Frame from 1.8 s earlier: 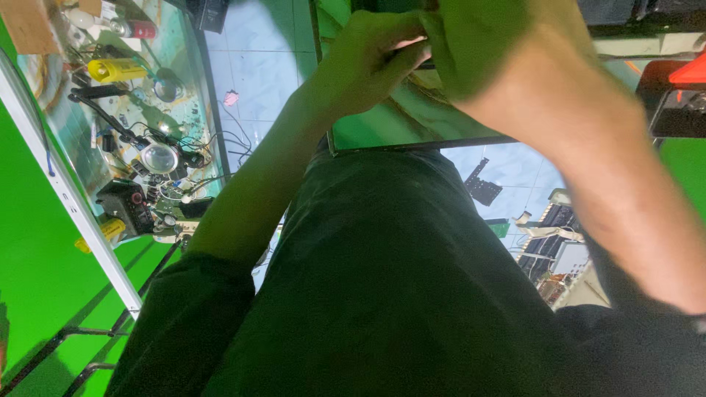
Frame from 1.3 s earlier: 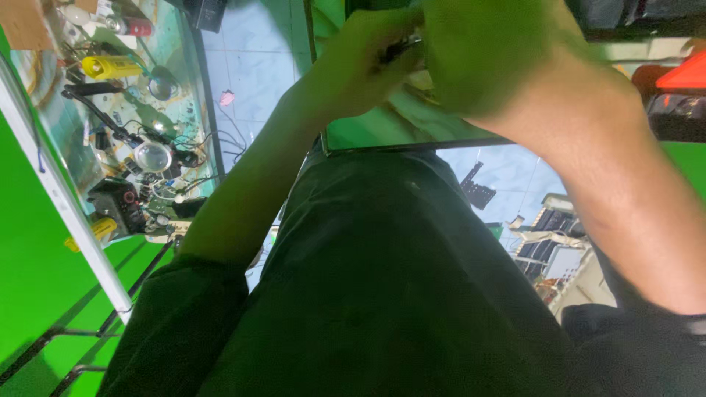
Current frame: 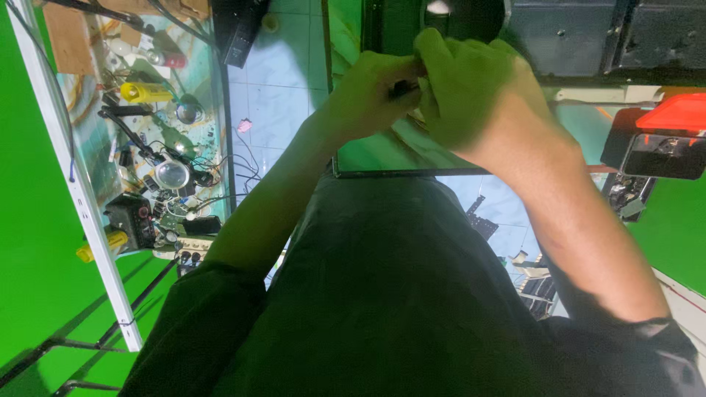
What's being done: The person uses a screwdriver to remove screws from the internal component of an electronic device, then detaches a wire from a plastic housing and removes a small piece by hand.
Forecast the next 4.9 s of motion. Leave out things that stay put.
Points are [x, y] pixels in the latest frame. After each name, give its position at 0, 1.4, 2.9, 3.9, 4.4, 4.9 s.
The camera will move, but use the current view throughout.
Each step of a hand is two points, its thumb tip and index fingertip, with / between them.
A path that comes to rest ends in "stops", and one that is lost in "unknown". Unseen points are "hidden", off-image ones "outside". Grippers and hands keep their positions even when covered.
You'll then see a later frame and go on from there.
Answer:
left hand: [422, 95]/[440, 70] [421, 85]/[437, 63] [414, 96]/[430, 80] [416, 83]/[426, 71] [414, 90]/[412, 89] [420, 92]/[416, 83]
right hand: [421, 86]/[436, 71] [424, 77]/[442, 67] [421, 86]/[425, 66] [409, 84]/[413, 58] [418, 79]/[431, 40] [436, 105]/[439, 58]

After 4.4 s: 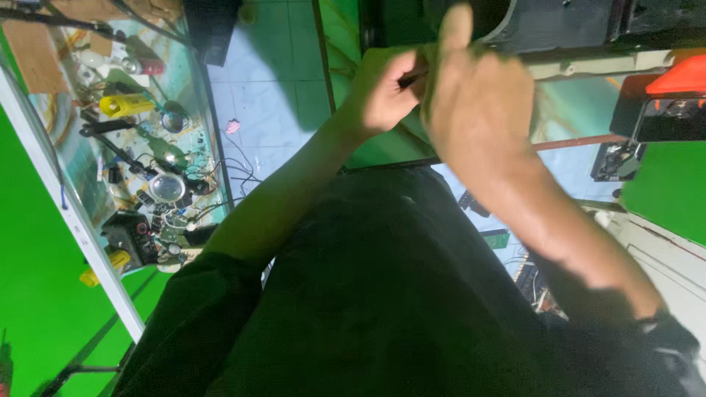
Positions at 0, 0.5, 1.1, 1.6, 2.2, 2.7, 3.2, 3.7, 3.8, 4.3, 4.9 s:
left hand: [435, 83]/[432, 82] [437, 83]/[433, 74] [434, 93]/[434, 90] [427, 90]/[427, 88] [436, 99]/[432, 97] [431, 103]/[441, 99] [421, 99]/[426, 98] [428, 79]/[436, 80] [427, 84]/[434, 83] [372, 25]/[382, 33] [402, 27]/[388, 45]
right hand: [444, 73]/[458, 30] [464, 99]/[465, 48] [451, 86]/[446, 40] [450, 105]/[436, 48] [466, 95]/[444, 70] [462, 114]/[446, 62] [469, 113]/[426, 76] [452, 88]/[464, 51] [446, 93]/[465, 57] [454, 72]/[478, 40] [508, 73]/[507, 66]

